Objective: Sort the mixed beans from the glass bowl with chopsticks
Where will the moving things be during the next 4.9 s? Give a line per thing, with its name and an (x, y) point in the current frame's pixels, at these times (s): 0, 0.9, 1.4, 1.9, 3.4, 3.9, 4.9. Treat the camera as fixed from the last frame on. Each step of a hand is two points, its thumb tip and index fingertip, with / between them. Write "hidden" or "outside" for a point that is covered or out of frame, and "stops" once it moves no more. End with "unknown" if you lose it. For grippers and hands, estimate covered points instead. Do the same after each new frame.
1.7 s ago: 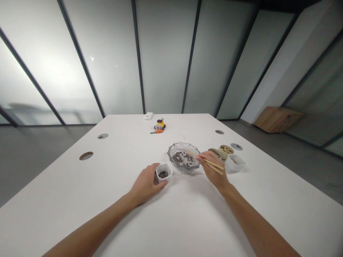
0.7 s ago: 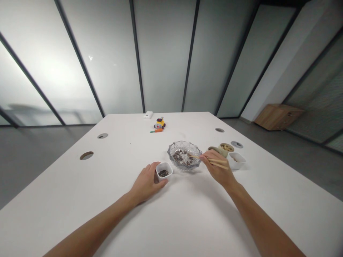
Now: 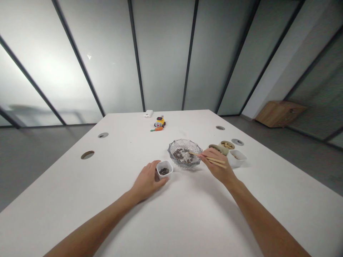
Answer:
pair of wooden chopsticks: (208, 159) (213, 156) (206, 159) (204, 160) (210, 162) (188, 183) (180, 184)
small white square cup of dark beans: (165, 170) (165, 170) (165, 170) (165, 170) (165, 170) (145, 158) (149, 160)
left hand: (166, 178)/(163, 166) (166, 178)/(163, 167) (166, 178)/(163, 166) (166, 178)/(163, 166) (166, 179)/(164, 166) (151, 160)/(144, 154) (154, 164)/(148, 158)
right hand: (200, 156)/(200, 161) (205, 152)/(203, 157) (198, 156)/(197, 159) (197, 157)/(195, 160) (205, 155)/(200, 160) (180, 181)/(177, 180) (173, 182)/(170, 183)

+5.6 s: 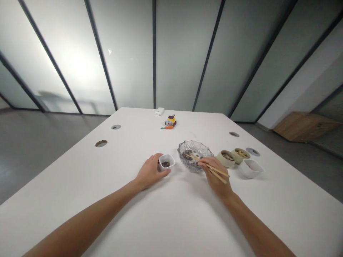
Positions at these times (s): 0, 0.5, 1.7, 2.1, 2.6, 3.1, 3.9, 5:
pair of wooden chopsticks: (208, 167) (211, 165) (207, 167) (218, 165) (211, 173) (218, 165) (222, 163) (216, 164)
right hand: (201, 164)/(199, 164) (204, 161)/(202, 163) (200, 164)/(199, 166) (211, 159)/(207, 162) (202, 166)/(198, 170) (212, 159)/(208, 163) (215, 156)/(212, 159) (208, 159)/(206, 161)

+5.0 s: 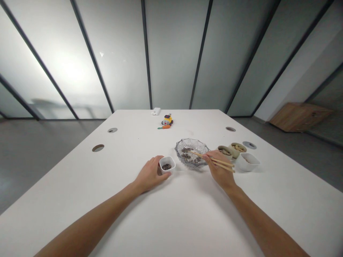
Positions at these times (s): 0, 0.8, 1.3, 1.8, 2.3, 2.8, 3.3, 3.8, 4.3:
pair of wooden chopsticks: (213, 161) (212, 160) (211, 159) (209, 160) (211, 159) (207, 162) (207, 162) (205, 164) (204, 163)
right hand: (204, 156)/(203, 158) (204, 156)/(202, 158) (204, 155)/(203, 157) (201, 157)/(200, 160) (203, 156)/(202, 159) (199, 161)/(198, 162) (199, 161)/(198, 162) (197, 163)/(195, 162) (197, 162)/(195, 162)

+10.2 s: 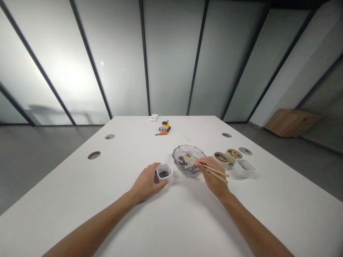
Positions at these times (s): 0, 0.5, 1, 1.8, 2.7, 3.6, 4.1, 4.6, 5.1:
pair of wooden chopsticks: (207, 168) (200, 171) (203, 174) (203, 168) (203, 169) (208, 167) (204, 168) (201, 169) (201, 170)
right hand: (197, 163)/(196, 166) (192, 167)/(190, 169) (194, 168)/(192, 172) (195, 166)/(195, 169) (194, 167)/(194, 170) (199, 163)/(196, 165) (197, 165)/(196, 168) (193, 169)/(192, 171) (192, 168)/(191, 169)

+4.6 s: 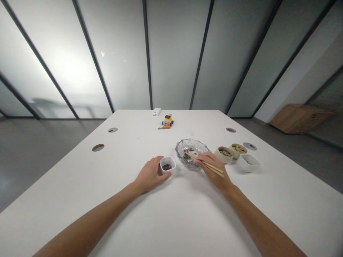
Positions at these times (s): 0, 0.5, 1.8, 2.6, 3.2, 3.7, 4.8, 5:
pair of wooden chopsticks: (205, 163) (205, 163) (201, 166) (210, 168) (205, 163) (210, 162) (205, 164) (204, 163)
right hand: (197, 162)/(196, 164) (196, 161)/(195, 162) (194, 165)/(192, 166) (201, 162)/(199, 165) (196, 160)/(194, 161) (202, 157)/(200, 159) (197, 161)/(195, 161) (196, 161)/(194, 162)

